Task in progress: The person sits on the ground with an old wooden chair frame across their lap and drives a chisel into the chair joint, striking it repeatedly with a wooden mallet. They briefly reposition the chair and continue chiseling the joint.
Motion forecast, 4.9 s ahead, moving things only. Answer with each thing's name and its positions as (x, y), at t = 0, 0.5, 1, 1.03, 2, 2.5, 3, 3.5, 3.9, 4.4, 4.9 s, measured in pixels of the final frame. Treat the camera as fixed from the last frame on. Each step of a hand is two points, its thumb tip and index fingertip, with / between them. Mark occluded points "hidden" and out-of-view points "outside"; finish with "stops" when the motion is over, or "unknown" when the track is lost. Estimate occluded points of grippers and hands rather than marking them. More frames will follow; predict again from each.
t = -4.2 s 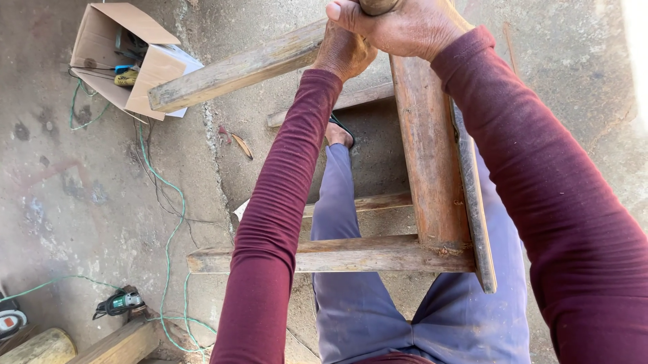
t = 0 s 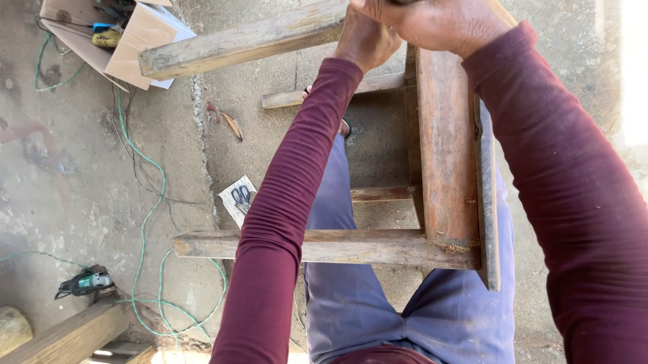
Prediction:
chisel with thick wooden handle: (402, 2) (420, 13) (438, 23) (440, 26) (418, 224) (441, 106) outside outside outside (448, 10) (455, 95)
left hand: (403, 20)/(403, 10) (406, 22)/(409, 15) (422, 61)/(417, 59) (424, 64)/(420, 62) (429, 188)/(424, 168) (425, 89)/(423, 65) outside outside outside (429, 42)/(425, 18) (439, 105)/(431, 83)

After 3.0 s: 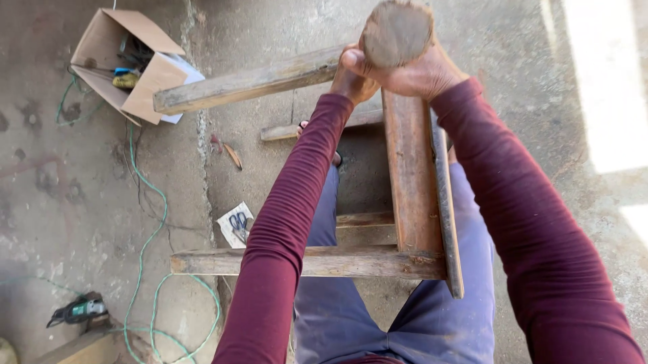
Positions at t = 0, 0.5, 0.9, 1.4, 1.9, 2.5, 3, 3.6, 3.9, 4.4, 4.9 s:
chisel with thick wooden handle: (395, 36) (393, 35) (400, 48) (414, 108) (425, 174) (414, 230) (422, 145) (395, 91) (367, 102) (473, 183) (453, 153)
left hand: (393, 63)/(395, 46) (389, 53)/(391, 45) (399, 77)/(393, 50) (404, 126)/(399, 109) (415, 178)/(407, 159) (415, 213)/(408, 195) (393, 154)/(398, 138) (393, 111)/(385, 83) (393, 129)/(392, 114) (431, 182)/(433, 182) (401, 155)/(407, 155)
right hand: (342, 68)/(361, 55) (352, 62)/(366, 52) (346, 84)/(362, 73) (355, 145)/(373, 134) (366, 208)/(385, 198) (366, 256)/(385, 244) (363, 190)/(381, 178) (347, 131)/(363, 117) (336, 154)/(345, 129) (402, 220)/(413, 225) (378, 207)/(396, 198)

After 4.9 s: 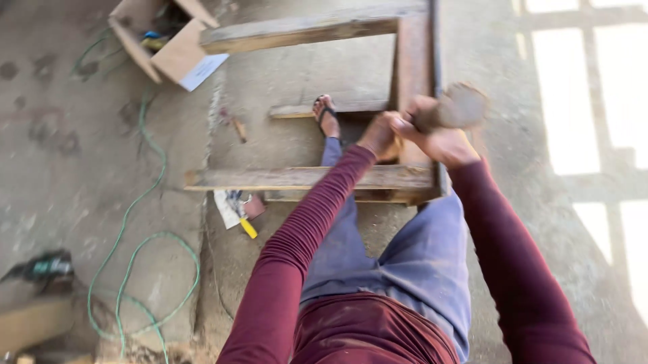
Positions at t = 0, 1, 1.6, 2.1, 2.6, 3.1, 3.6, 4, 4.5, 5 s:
chisel with thick wooden handle: (450, 109) (404, 106) (410, 91) (409, 104) (409, 107) (421, 58) (413, 85) (416, 132) (434, 92) (422, 66)
left hand: (405, 125)/(409, 126) (408, 141)/(412, 128) (402, 118)/(406, 106) (413, 134)/(417, 120) (411, 131)/(417, 117) (408, 101)/(411, 80) (411, 109)/(415, 96) (418, 144)/(420, 126) (416, 126)/(424, 107) (412, 96)/(413, 79)
right hand: (391, 125)/(404, 126) (377, 127)/(385, 113) (378, 107)/(390, 99) (381, 120)/(387, 110) (382, 122)/(392, 107) (390, 71)/(400, 62) (387, 97)/(396, 81) (385, 129)/(395, 126) (392, 105)/(404, 106) (389, 69)/(396, 65)

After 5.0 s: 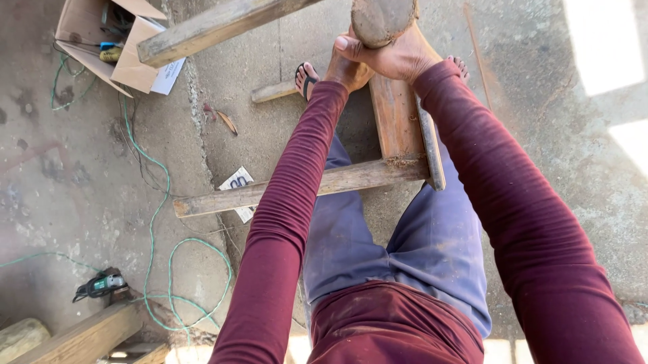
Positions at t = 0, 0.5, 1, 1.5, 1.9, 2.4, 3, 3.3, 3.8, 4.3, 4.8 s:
chisel with thick wooden handle: (381, 19) (375, 35) (390, 55) (396, 151) (389, 30) (363, 34) (399, 65) (401, 63) (390, 16) (372, 23) (384, 33)
left hand: (381, 52)/(377, 30) (389, 68)/(390, 54) (395, 87)/(396, 73) (401, 144)/(404, 127) (378, 66)/(380, 52) (382, 66)/(378, 44) (388, 110)/(398, 104) (392, 108)/(402, 77) (370, 53)/(368, 43) (368, 49)/(365, 35) (372, 78)/(376, 66)
right hand: (335, 49)/(345, 35) (336, 74)/(344, 57) (346, 97)/(351, 80) (359, 153)/(368, 142) (337, 69)/(349, 58) (330, 60)/(342, 50) (352, 109)/(368, 99) (352, 109)/(370, 99) (333, 54)/(352, 45) (326, 47)/(340, 38) (334, 74)/(354, 69)

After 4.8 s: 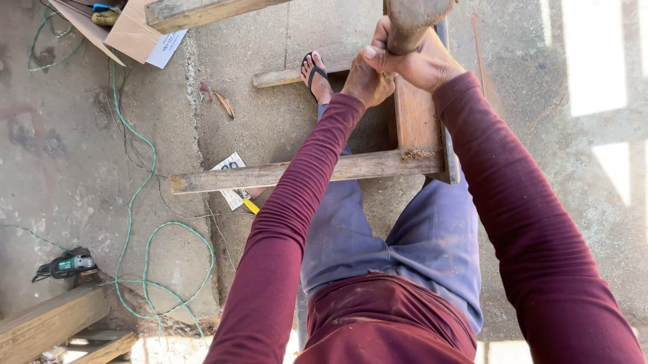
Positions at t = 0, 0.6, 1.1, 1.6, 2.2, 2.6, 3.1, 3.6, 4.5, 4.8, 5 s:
chisel with thick wooden handle: (413, 20) (411, 24) (423, 32) (426, 16) (374, 1) (369, 65) (372, 45) (354, 25) (403, 101) outside outside
left hand: (390, 67)/(395, 55) (386, 55)/(385, 43) (399, 71)/(399, 60) (390, 50)/(395, 41) (381, 24)/(379, 10) (389, 28)/(388, 0) (395, 37)/(399, 13) (390, 67)/(393, 49) (406, 80)/(406, 68) (412, 21)/(410, 3) (423, 22)/outside
right hand: (362, 57)/(381, 55) (358, 48)/(378, 41) (362, 64)/(383, 59) (366, 48)/(387, 46) (347, 17)/outside (354, 69)/(362, 41) (370, 47)/(373, 17) (364, 17)/outside (380, 66)/(399, 61) outside outside

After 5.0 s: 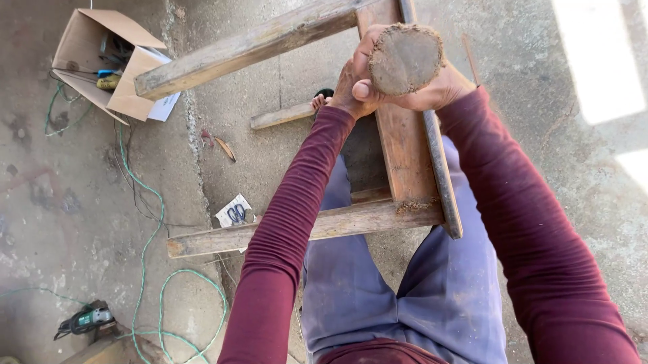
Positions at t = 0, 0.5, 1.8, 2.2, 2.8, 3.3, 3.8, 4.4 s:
chisel with thick wooden handle: (405, 61) (426, 78) (414, 51) (445, 64) (476, 130) (480, 144) (457, 108) (480, 129)
left hand: (406, 81)/(393, 33) (403, 84)/(395, 77) (388, 86)/(391, 61) (397, 95)/(398, 91) (424, 131)/(418, 123) (429, 143)/(422, 136) (415, 124)/(409, 122) (416, 128)/(409, 125)
right hand: (354, 88)/(365, 71) (357, 101)/(379, 93) (354, 92)/(373, 81) (367, 106)/(394, 101) (383, 163)/(411, 160) (389, 174)/(415, 171) (377, 148)/(398, 140) (385, 170)/(409, 168)

